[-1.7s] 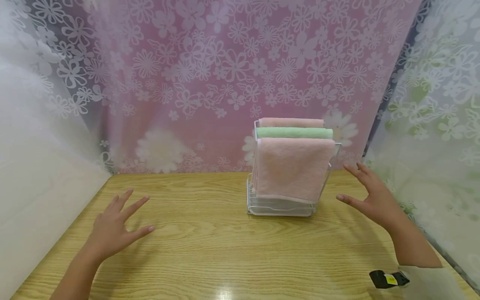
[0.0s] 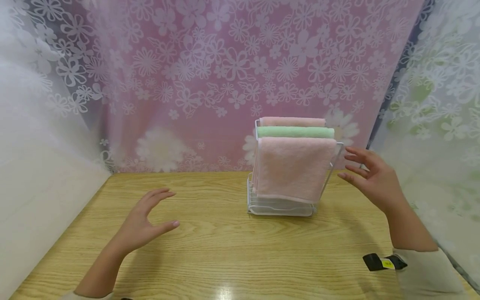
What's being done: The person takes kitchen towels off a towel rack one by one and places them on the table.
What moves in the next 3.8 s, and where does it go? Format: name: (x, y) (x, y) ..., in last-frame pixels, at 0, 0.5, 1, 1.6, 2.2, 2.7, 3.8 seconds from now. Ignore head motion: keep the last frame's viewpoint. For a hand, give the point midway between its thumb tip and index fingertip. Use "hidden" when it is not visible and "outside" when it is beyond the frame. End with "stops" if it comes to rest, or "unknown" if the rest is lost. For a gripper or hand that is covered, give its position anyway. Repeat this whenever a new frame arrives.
left hand: (183, 207) (192, 204) (203, 201) (221, 196) (231, 195) (239, 192) (261, 176)
right hand: (347, 161) (348, 156) (348, 150) (346, 149) (345, 146) stops

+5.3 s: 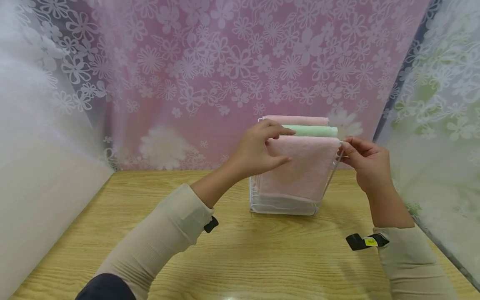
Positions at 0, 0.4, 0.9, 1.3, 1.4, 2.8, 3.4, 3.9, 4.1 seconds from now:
left hand: (297, 147) (302, 144) (308, 141) (312, 144) (312, 144) (312, 139) (308, 142) (301, 143) (296, 143)

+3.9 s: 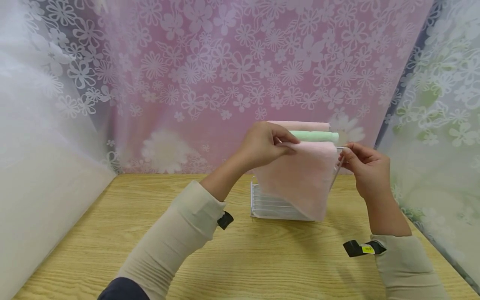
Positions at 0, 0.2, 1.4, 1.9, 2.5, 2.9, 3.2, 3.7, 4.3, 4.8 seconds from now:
pink towel: (297, 175) (294, 175) (276, 169) (264, 163) (236, 159) (211, 161) (198, 172) (201, 185) (210, 188) (214, 185)
left hand: (302, 148) (297, 147) (263, 146) (241, 136) (209, 131) (192, 134) (189, 142) (189, 161) (201, 169) (211, 166)

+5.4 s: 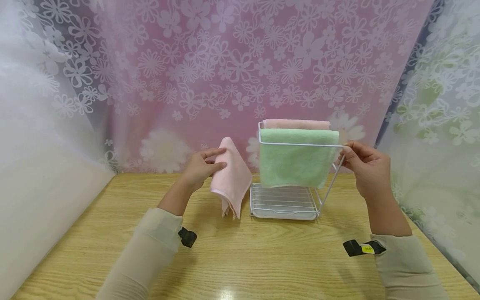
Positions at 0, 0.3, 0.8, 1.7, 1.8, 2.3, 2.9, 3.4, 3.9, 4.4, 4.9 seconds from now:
pink towel: (231, 177) (237, 175) (222, 184) (213, 193) stops
left hand: (232, 157) (238, 154) (218, 164) (199, 183) (197, 185) (195, 198) (197, 191) (197, 182) (200, 180) (203, 178) (207, 178)

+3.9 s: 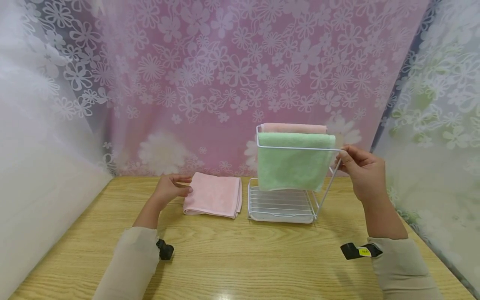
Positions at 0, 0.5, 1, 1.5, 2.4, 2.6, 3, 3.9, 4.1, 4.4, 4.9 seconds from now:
left hand: (198, 182) (202, 181) (206, 181) (210, 179) (217, 175) (219, 174) (222, 172) (233, 165) (237, 163) (242, 160) (252, 155)

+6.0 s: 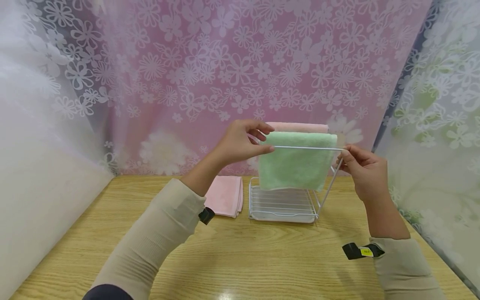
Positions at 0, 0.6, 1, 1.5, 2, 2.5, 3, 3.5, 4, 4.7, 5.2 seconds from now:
left hand: (278, 140) (294, 138) (299, 136) (302, 136) (304, 137) (308, 137) (305, 136) (306, 133) stops

